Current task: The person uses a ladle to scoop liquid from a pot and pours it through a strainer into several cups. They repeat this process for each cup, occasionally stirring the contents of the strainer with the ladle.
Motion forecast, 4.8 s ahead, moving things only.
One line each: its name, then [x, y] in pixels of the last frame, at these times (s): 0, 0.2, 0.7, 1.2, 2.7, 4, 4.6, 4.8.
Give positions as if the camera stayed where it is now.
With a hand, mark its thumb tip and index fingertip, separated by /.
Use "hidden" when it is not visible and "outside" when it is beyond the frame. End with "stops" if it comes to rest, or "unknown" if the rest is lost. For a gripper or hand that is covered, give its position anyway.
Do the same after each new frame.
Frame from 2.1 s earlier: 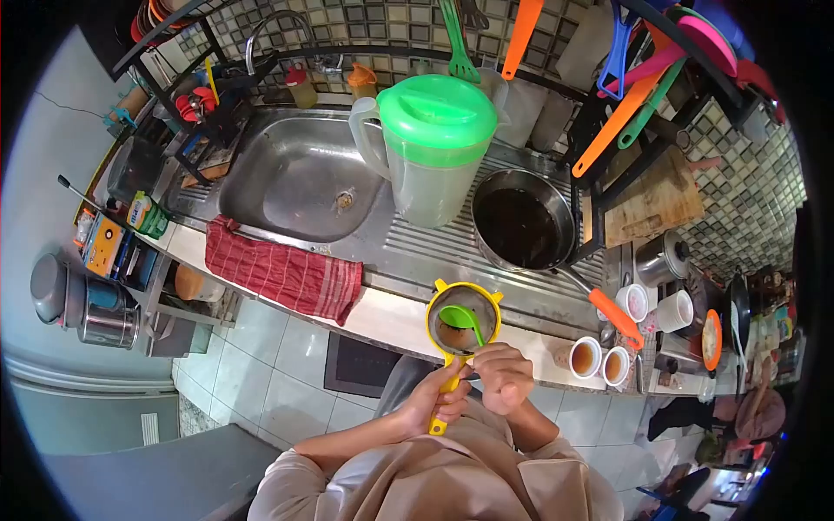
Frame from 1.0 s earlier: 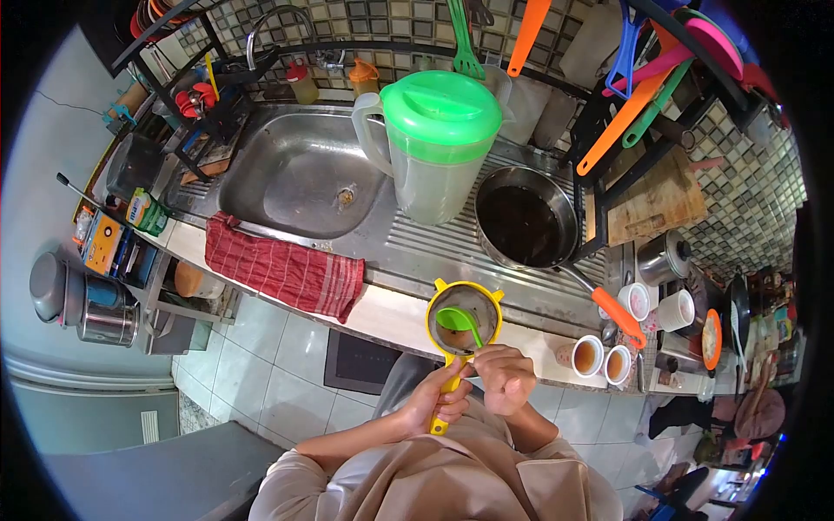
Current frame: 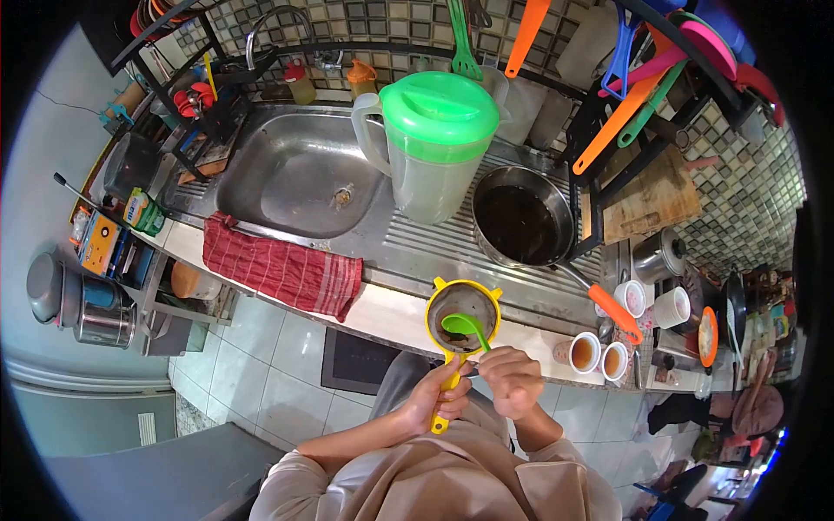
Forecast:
left hand: [454, 354]/[460, 380] [454, 356]/[461, 377] [456, 367]/[456, 382] [451, 382]/[455, 389] [447, 360]/[451, 381] [446, 360]/[448, 381] unknown
right hand: [507, 391]/[492, 393] [482, 391]/[473, 390] [450, 401]/[456, 394] [410, 401]/[421, 392] [579, 320]/[545, 325] [575, 279]/[543, 297] [567, 270]/[537, 294] [538, 238]/[518, 266]

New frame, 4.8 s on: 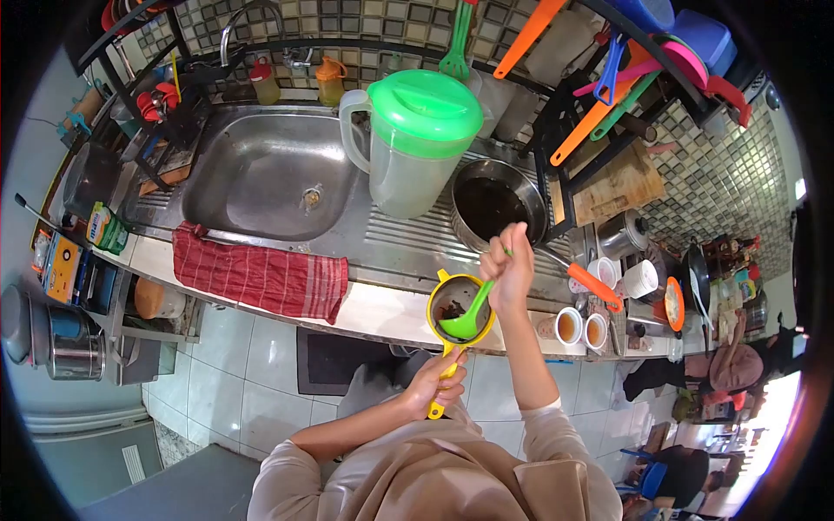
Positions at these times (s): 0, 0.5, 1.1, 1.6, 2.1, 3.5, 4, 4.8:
yellow strainer: [459, 311] [460, 310] [462, 309] [462, 309] [461, 305] [455, 288] [453, 285] [450, 271]
green plastic ladle: [477, 305] [481, 291] [483, 301] [476, 316] [480, 302] [541, 235] [509, 234] [493, 205]
right hand: [531, 224]/[514, 251] [522, 208]/[510, 231] [557, 257]/[525, 289] [529, 271]/[509, 310] [537, 260]/[518, 296] [623, 245]/[606, 255] [529, 237]/[518, 242] [459, 333]/[444, 296]

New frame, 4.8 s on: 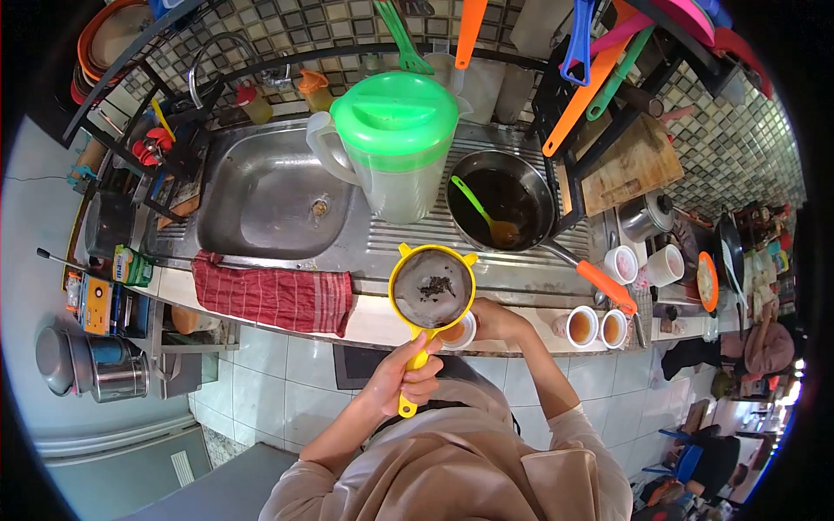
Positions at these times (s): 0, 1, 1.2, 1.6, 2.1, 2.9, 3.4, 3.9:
yellow strainer: [431, 292] [453, 310] [458, 319] stops
green plastic ladle: [481, 211] [481, 211] [481, 211] [468, 188] [506, 203] [516, 218] [514, 237] [526, 218]
left hand: [419, 331]/[427, 355] [439, 347]/[442, 370] [446, 354]/[449, 374] stops
right hand: [462, 341]/[444, 305] [483, 325]/[480, 295] [513, 283]/[513, 268] [470, 195]/[475, 178] [499, 186]/[513, 188] [537, 225]/[531, 224] [528, 239]/[525, 238] [533, 235]/[531, 231]

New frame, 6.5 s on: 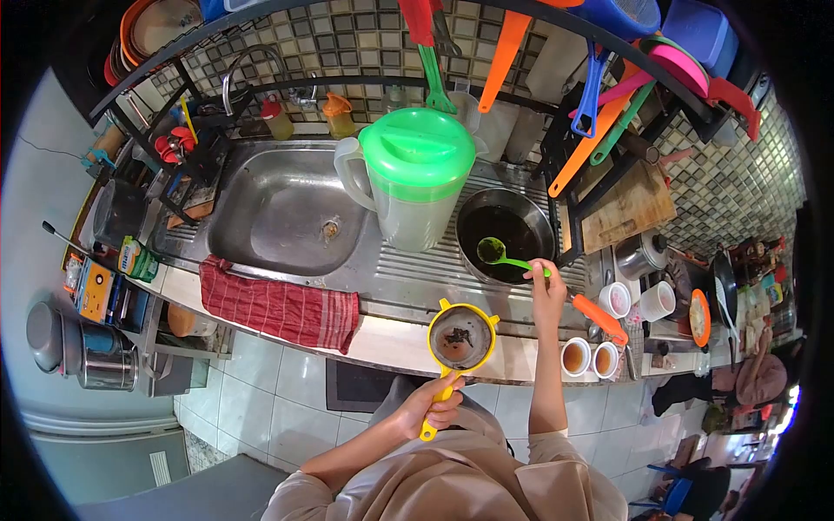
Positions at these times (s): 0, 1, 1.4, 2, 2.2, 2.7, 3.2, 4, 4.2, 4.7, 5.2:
green plastic ladle: [513, 262] [516, 268] [524, 266] [527, 283] [518, 308] [500, 324] [488, 333] [485, 347] [479, 351] [472, 357] [472, 356]
right hand: [536, 265]/[532, 264] [546, 269]/[541, 268] [557, 267]/[551, 265] [584, 286]/[573, 288] [584, 300]/[570, 305] [552, 324]/[538, 330] [526, 360]/[521, 354] [507, 403]/[508, 391] [489, 411]/[492, 397] stops

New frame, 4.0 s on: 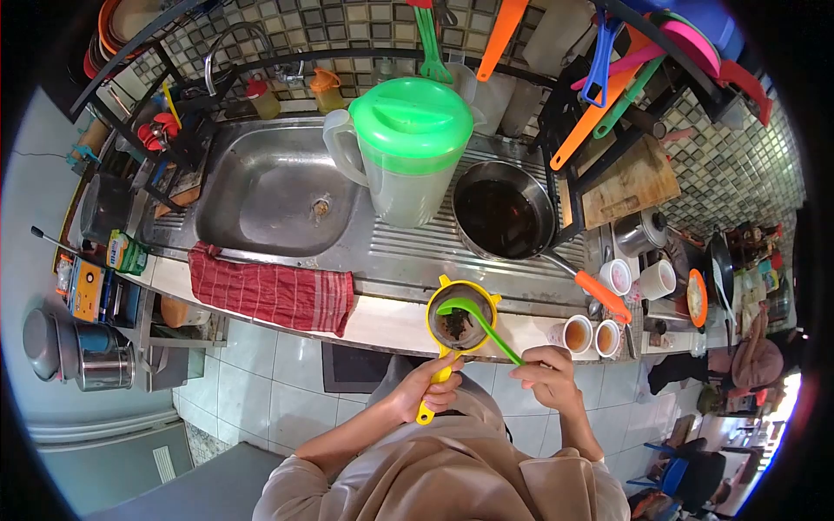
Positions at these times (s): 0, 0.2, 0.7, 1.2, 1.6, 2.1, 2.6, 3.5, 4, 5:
right hand: [511, 385]/[512, 373] [493, 394]/[496, 379] [484, 398]/[489, 380] [490, 398]/[495, 379] [488, 397]/[494, 381] [480, 401]/[486, 386] [484, 408]/[487, 392] [480, 405]/[477, 399] [487, 406]/[484, 401] [474, 387]/[479, 373]

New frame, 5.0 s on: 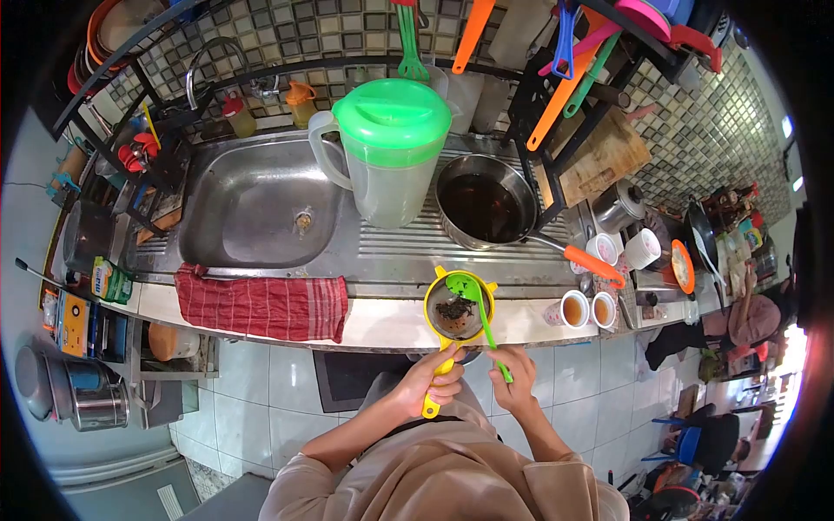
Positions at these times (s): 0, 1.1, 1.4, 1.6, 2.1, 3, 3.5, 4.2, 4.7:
green plastic ladle: [482, 314] [473, 325] [481, 323] [474, 318] [496, 318] [484, 331] [484, 338] [479, 343] [474, 334]
right hand: [486, 369]/[488, 354] [489, 388]/[488, 366] [494, 377]/[492, 357] [491, 372]/[487, 355] [502, 368]/[502, 352] [487, 382]/[491, 362] [498, 376]/[496, 364] [495, 388]/[492, 371] [483, 380]/[484, 362]

